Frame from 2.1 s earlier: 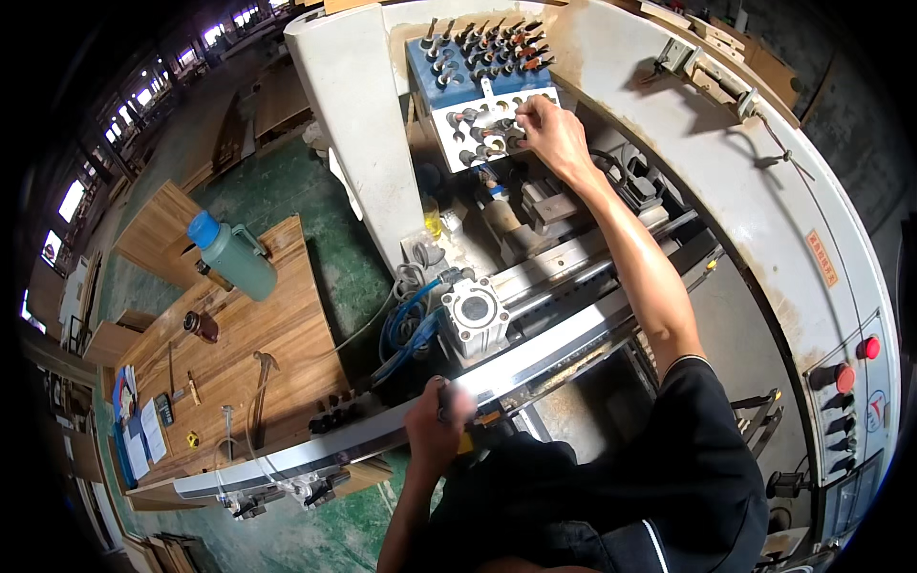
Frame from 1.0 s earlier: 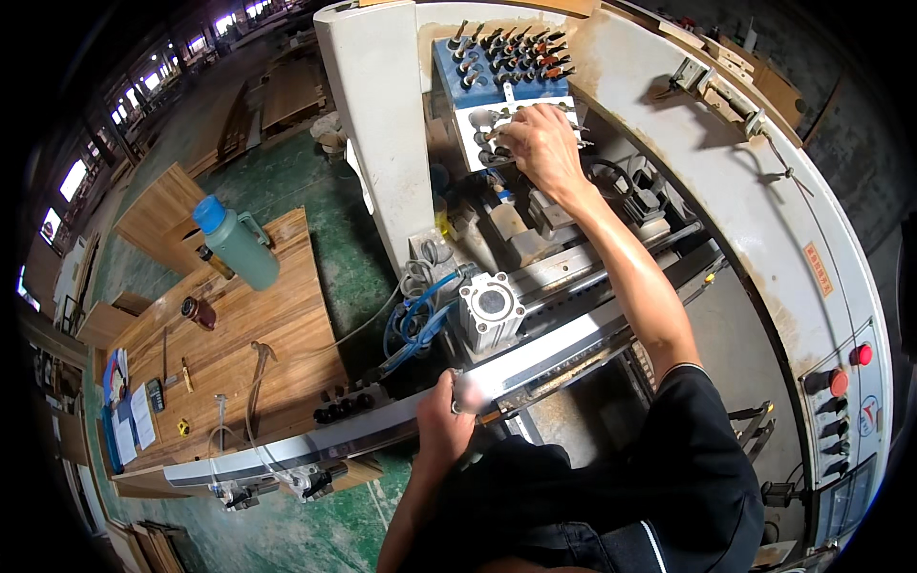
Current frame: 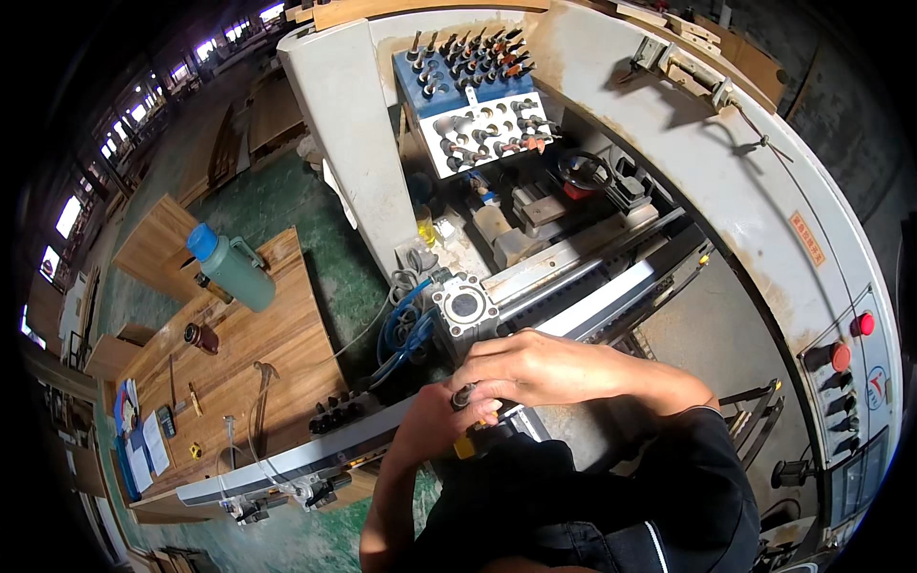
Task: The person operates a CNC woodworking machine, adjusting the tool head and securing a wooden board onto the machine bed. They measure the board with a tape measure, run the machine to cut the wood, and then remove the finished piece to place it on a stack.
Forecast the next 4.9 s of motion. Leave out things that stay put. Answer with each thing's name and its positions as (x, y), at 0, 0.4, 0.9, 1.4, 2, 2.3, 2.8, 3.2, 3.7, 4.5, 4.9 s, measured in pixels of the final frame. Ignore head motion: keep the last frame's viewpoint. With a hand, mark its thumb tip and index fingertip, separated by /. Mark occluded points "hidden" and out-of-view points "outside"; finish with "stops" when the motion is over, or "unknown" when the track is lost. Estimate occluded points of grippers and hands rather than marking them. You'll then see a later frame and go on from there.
metal drill bit with chuck: (461, 397) (473, 334) (496, 134) (471, 124) (460, 122) stops
left hand: (491, 405)/(487, 393) (466, 381)/(463, 369) (424, 385)/(423, 394) (424, 386)/(422, 394) (425, 388)/(424, 396) (424, 387)/(425, 399) (426, 390)/(427, 398) (428, 387)/(426, 398) (428, 389)/(427, 397) (432, 389)/(432, 389) (431, 389)/(431, 391)
right hand: (481, 401)/(466, 391) (503, 328)/(493, 313) (522, 131)/(507, 116) (489, 136)/(480, 123) (511, 151)/(485, 133) (505, 150)/(498, 135) (507, 156)/(510, 156) (509, 163)/(508, 149) (490, 140)/(497, 136) (497, 163)/(500, 156) (495, 144)/(497, 140)

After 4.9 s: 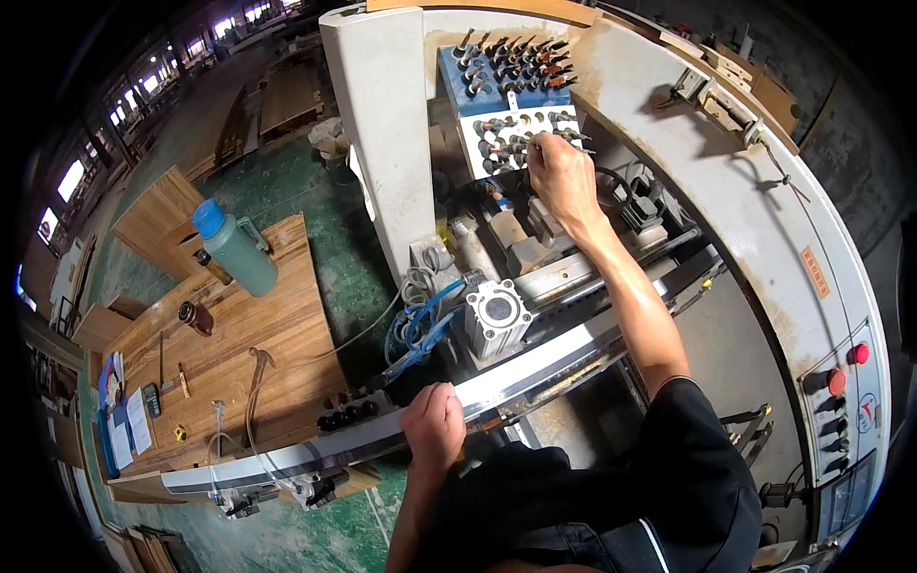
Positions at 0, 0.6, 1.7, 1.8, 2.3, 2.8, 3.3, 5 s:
black-tipped drill bit: hidden hidden hidden hidden hidden hidden (558, 80) (584, 45)
left hand: (449, 391)/(449, 392) (451, 391)/(453, 392) (446, 394)/(449, 393) (445, 393)/(448, 394) (456, 400)/(454, 402) (446, 399)/(446, 406) (429, 397)/(435, 411) (442, 393)/(444, 398)
right hand: (535, 151)/(537, 148) (523, 145)/(528, 143) (532, 188)/(533, 174) (550, 200)/(551, 188) (703, 366)/(704, 347) (648, 206)/(653, 190) (557, 81)/(561, 77) (560, 41)/(571, 45)

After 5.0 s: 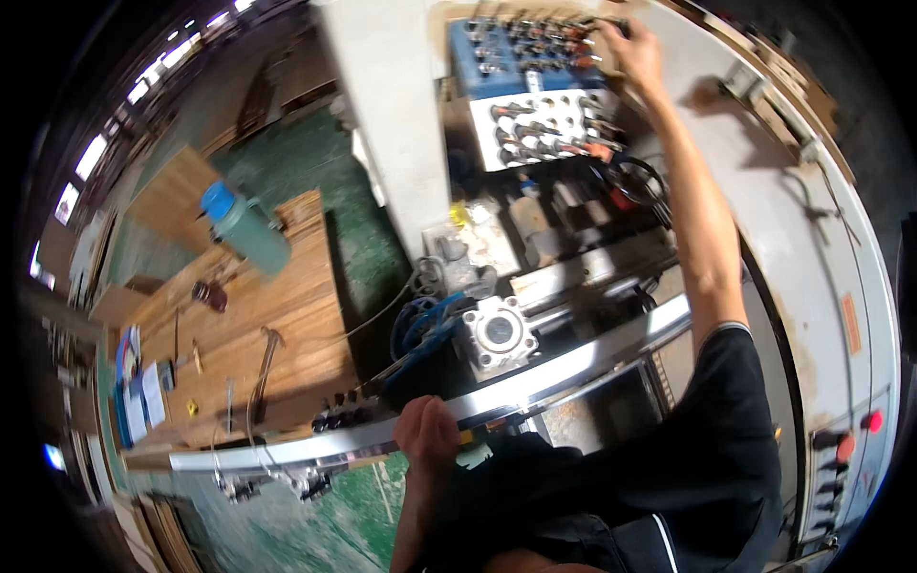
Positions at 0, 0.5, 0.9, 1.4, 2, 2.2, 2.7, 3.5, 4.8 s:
black-tipped drill bit: (613, 26) (643, 263) (484, 489) (570, 458) (675, 330) (692, 303) hidden hidden (631, 316)
black-tipped drill bit: hidden hidden (462, 493) (492, 498) (499, 418) (492, 411) hidden hidden (501, 401)
left hand: (433, 405)/(434, 410) (494, 429)/(453, 384) (489, 506)/(505, 498) (505, 490)/(504, 488) (508, 418)/(504, 415) (502, 411)/(499, 407) (478, 405)/(469, 394) (454, 400)/(443, 398) (509, 393)/(502, 393)
right hand: (586, 20)/(598, 25) (607, 267)/(616, 244) (478, 496)/(487, 482) (572, 453)/(564, 463) (663, 337)/(662, 342) (683, 308)/(681, 310) (691, 304)/(689, 300) (685, 296)/(684, 296) (621, 342)/(622, 342)

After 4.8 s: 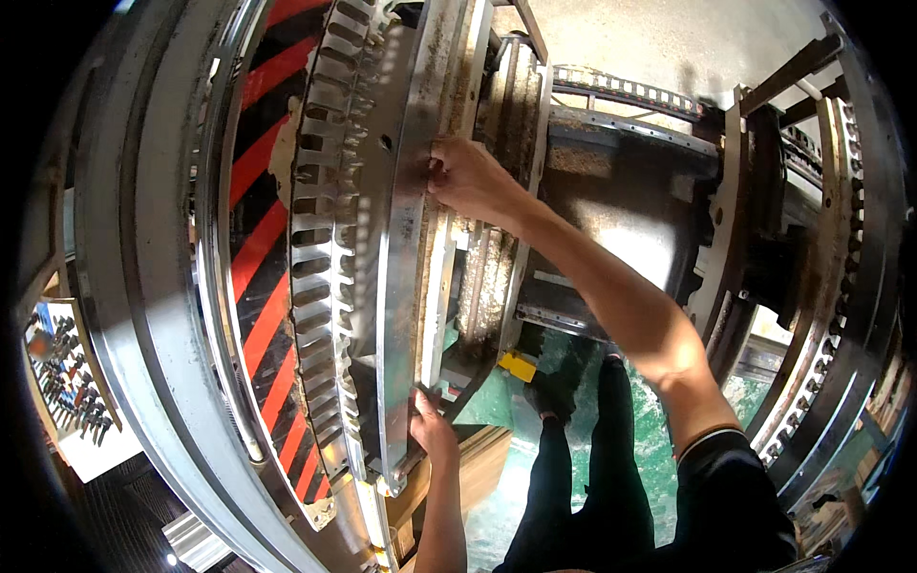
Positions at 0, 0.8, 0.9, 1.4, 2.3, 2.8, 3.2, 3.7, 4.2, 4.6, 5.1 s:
black-tipped drill bit: (390, 145) hidden hidden hidden (420, 186) (403, 185) (377, 191) (391, 180) hidden hidden hidden
black-tipped drill bit: (426, 405) (420, 404) (419, 404) (415, 403) hidden hidden hidden hidden (441, 420) (457, 410) (402, 359)
left hand: (419, 393)/(425, 387) (391, 385)/(393, 387) (393, 386)/(395, 388) (397, 389)/(398, 392) (421, 396)/(418, 391) (421, 399)/(410, 391) (422, 403)/(411, 405) (416, 397)/(400, 388) (446, 403)/(460, 396) (467, 428)/(485, 419) (489, 474)/(485, 462)
right hand: (434, 184)/(437, 180) (404, 185)/(402, 172) (413, 169)/(406, 162) (413, 177)/(415, 171) (436, 197)/(426, 180) (430, 206)/(421, 187) (413, 208)/(425, 200) (419, 196)/(405, 172) (469, 420)/(465, 410) (463, 413)/(471, 402) (407, 373)/(398, 357)

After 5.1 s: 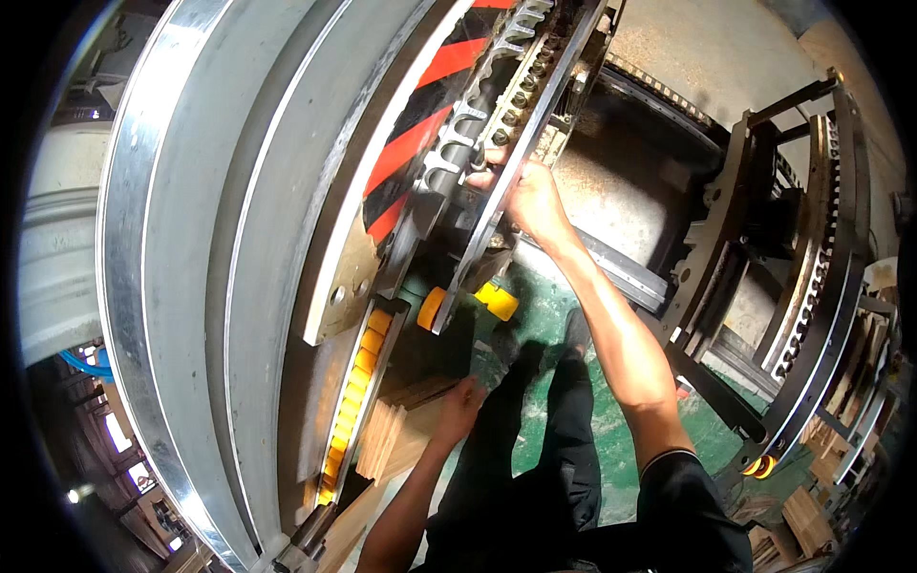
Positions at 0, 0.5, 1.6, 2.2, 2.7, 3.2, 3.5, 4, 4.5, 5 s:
sliding drill unit with orange counter: hidden hidden (456, 256) (457, 263) (455, 260) (460, 261) (462, 266) (464, 270) (471, 274) (474, 281)
left hand: (482, 391)/(474, 379) (492, 405)/(488, 398) (433, 265)/(434, 265) (424, 237)/(411, 202) (419, 234)/(403, 200) (426, 235)/(419, 198) (425, 236)/(431, 199) (420, 236)/(440, 202) (425, 240)/(445, 208) (428, 248)/(446, 218)
right hand: (483, 179)/(476, 161) (469, 188)/(471, 168) (562, 193)/(559, 191) (482, 260)/(473, 259) (460, 264)/(457, 260) (464, 262)/(460, 265) (471, 259)/(462, 268) (469, 264)/(463, 260) (466, 264)/(460, 260) (469, 268)/(463, 270)

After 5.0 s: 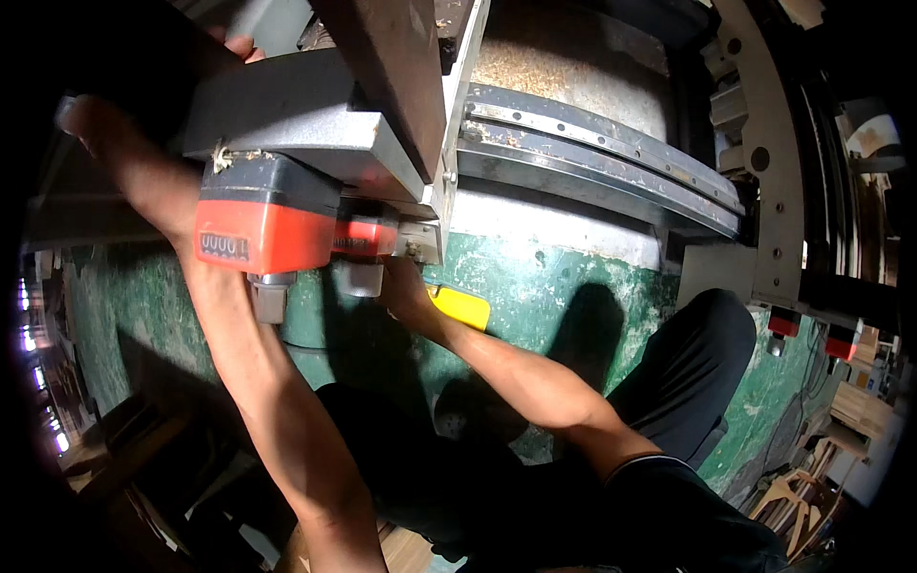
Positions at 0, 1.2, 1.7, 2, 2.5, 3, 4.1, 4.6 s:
silver adjustment knob: (362, 278) (362, 278) (369, 274) (366, 277) (363, 283) (358, 287) (319, 338) hidden
left hand: (78, 136)/(186, 48) (323, 267)/(364, 260) (387, 276)/(368, 270) (382, 279)/(372, 268) (375, 282)/(372, 264) (379, 281)/(378, 269) outside outside
right hand: (374, 262)/(365, 271) (512, 308)/(510, 281) (508, 314)/(506, 288) (505, 310)/(507, 282) (507, 310)/(509, 282) (508, 310)/(508, 282) (793, 506)/(789, 495) unknown

